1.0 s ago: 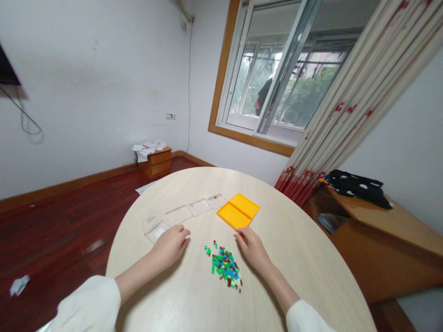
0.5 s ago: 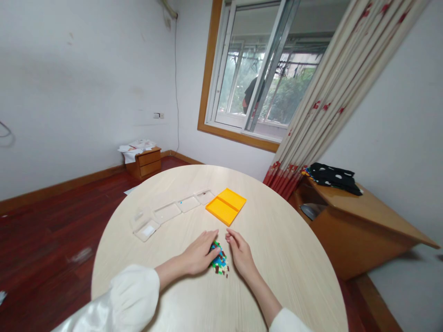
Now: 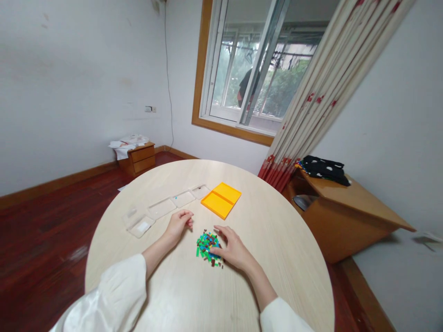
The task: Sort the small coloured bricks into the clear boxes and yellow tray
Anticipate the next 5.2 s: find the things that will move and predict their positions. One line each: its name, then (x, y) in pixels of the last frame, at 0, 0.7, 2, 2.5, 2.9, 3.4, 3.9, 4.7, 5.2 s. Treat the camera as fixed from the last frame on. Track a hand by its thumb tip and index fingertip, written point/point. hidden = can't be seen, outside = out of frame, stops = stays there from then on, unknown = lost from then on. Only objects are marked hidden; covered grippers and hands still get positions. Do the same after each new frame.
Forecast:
small blue brick: hidden hidden hidden (212, 233) (209, 233) (193, 213) (180, 197) stops
small blue brick: hidden hidden hidden hidden hidden hidden (222, 243) (213, 235) hidden
right hand: (211, 250)/(213, 227) (217, 241)/(214, 235) (221, 251)/(218, 253) (214, 235)/(212, 237) (212, 237)/(210, 235) (229, 232)/(224, 232) (227, 245)/(220, 245) (216, 236)/(209, 232) (218, 236)/(212, 229)

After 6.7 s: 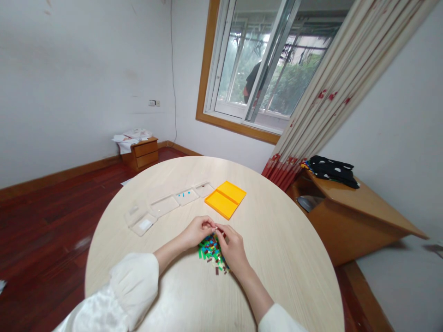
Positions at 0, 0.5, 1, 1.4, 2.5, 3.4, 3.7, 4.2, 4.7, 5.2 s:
small brown brick: (215, 228) (207, 192) (205, 190) stops
small brown brick: hidden hidden hidden hidden hidden (215, 225) (210, 228) (205, 187) (205, 189) (205, 191)
left hand: (216, 231)/(214, 230) (208, 195)/(209, 195) (206, 193)/(209, 194) (204, 211)/(196, 219) unknown
right hand: (218, 231)/(212, 226) (221, 229)/(217, 223) (220, 232)/(214, 229) (212, 236)/(206, 236) (213, 229)/(206, 227) (217, 225)/(213, 228) (213, 228)/(208, 231) (221, 229)/(215, 228) (217, 236)/(213, 239) (221, 236)/(216, 239)

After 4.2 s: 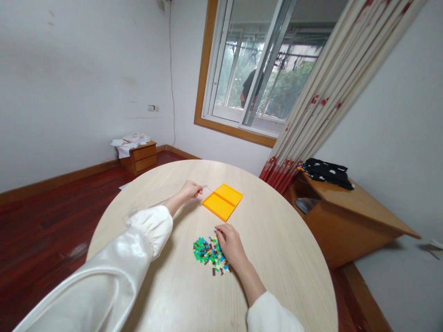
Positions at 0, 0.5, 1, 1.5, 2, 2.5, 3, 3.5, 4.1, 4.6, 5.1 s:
small pale yellow brick: hidden hidden hidden hidden (206, 233) (207, 232) (203, 227) (218, 206) hidden hidden hidden
small blue brick: hidden hidden hidden hidden hidden hidden hidden hidden hidden (208, 231) (194, 214)
left hand: (205, 188)/(203, 193) (201, 194)/(202, 198) (203, 217)/(198, 224) (202, 219)/(194, 227) (212, 231)/(207, 241) (211, 229)/(203, 244) (207, 226)/(201, 229) (215, 203)/(217, 200) (206, 216)/(201, 221) (211, 227)/(206, 235) (193, 204)/(195, 206)
right hand: (219, 231)/(212, 230) (214, 237)/(211, 240) (219, 237)/(213, 240) (216, 235)/(214, 239) (211, 233)/(208, 237) (212, 234)/(208, 237) (217, 230)/(213, 233) (217, 233)/(212, 234) (213, 238)/(209, 240) (213, 231)/(210, 236) (212, 231)/(211, 234)

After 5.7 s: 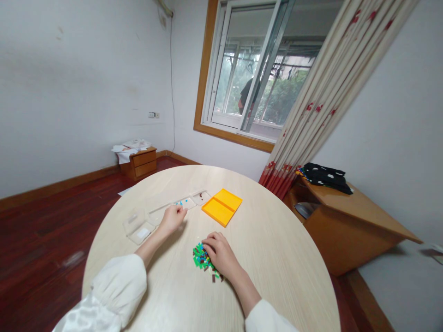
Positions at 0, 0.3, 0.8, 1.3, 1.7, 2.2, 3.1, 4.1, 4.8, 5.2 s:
small blue brick: hidden hidden hidden (213, 234) (210, 236) (183, 200) stops
small blue brick: hidden hidden hidden hidden hidden hidden (207, 246) (206, 234) (189, 211) (181, 201)
left hand: (187, 209)/(180, 217) (189, 213)/(180, 220) (194, 217)/(184, 225) (207, 230)/(205, 237) (212, 234)/(206, 240) (188, 196)/(183, 204) (194, 207)/(189, 217) (208, 233)/(203, 241) (192, 205)/(191, 204) (199, 215)/(196, 221)
right hand: (205, 244)/(199, 244) (207, 244)/(200, 247) (204, 242)/(202, 248) (215, 230)/(213, 239) (212, 232)/(209, 238) (208, 238)/(202, 237) (210, 244)/(201, 245) (210, 235)/(206, 239) (209, 236)/(205, 238) (213, 233)/(209, 232)

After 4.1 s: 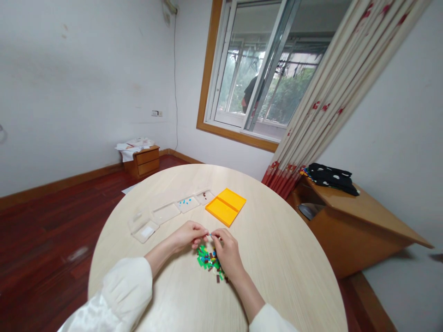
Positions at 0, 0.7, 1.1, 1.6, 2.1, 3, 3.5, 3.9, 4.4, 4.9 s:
small blue brick: (210, 234) (193, 211) (185, 200) (185, 200) hidden hidden hidden hidden hidden hidden
long blue brick: hidden hidden (214, 233) (213, 233) (183, 202) stops
small white brick: hidden hidden hidden hidden hidden (211, 233) (176, 204) hidden hidden hidden
left hand: (212, 233)/(208, 240) (196, 204)/(195, 203) (203, 214)/(200, 220) (215, 231)/(209, 239) (191, 199)/(190, 199) (208, 236)/(209, 239) (177, 207)/(179, 208) (176, 208)/(178, 208) (212, 234)/(210, 242) (211, 239)/(208, 243)
right hand: (214, 235)/(210, 238) (213, 236)/(209, 237) (217, 233)/(213, 232) (215, 234)/(213, 229) (218, 237)/(212, 234) (215, 237)/(210, 234) (214, 238)/(209, 235) (210, 246)/(204, 248) (213, 237)/(208, 239) (211, 238)/(209, 241)

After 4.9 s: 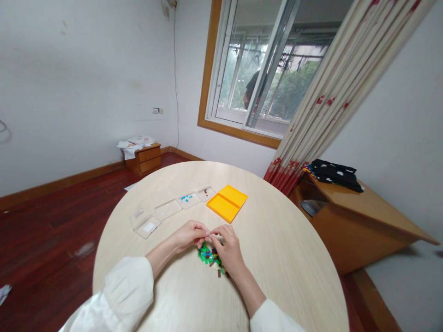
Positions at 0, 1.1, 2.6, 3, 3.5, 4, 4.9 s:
long green brick: hidden (205, 245) (156, 215) (144, 227) (145, 230) (145, 233) hidden
small green brick: hidden hidden hidden hidden hidden (209, 244) (163, 225)
left hand: (212, 235)/(209, 238) (189, 213)/(188, 222) (155, 216)/(157, 217) (142, 229)/(145, 230) (148, 224)/(145, 233) (191, 235)/(186, 245) (164, 229)/(166, 231)
right hand: (212, 234)/(210, 237) (204, 249)/(200, 244) (212, 237)/(210, 235) (214, 236)/(211, 235) (210, 242)/(207, 241) (210, 244)/(206, 243) (207, 238)/(204, 242)

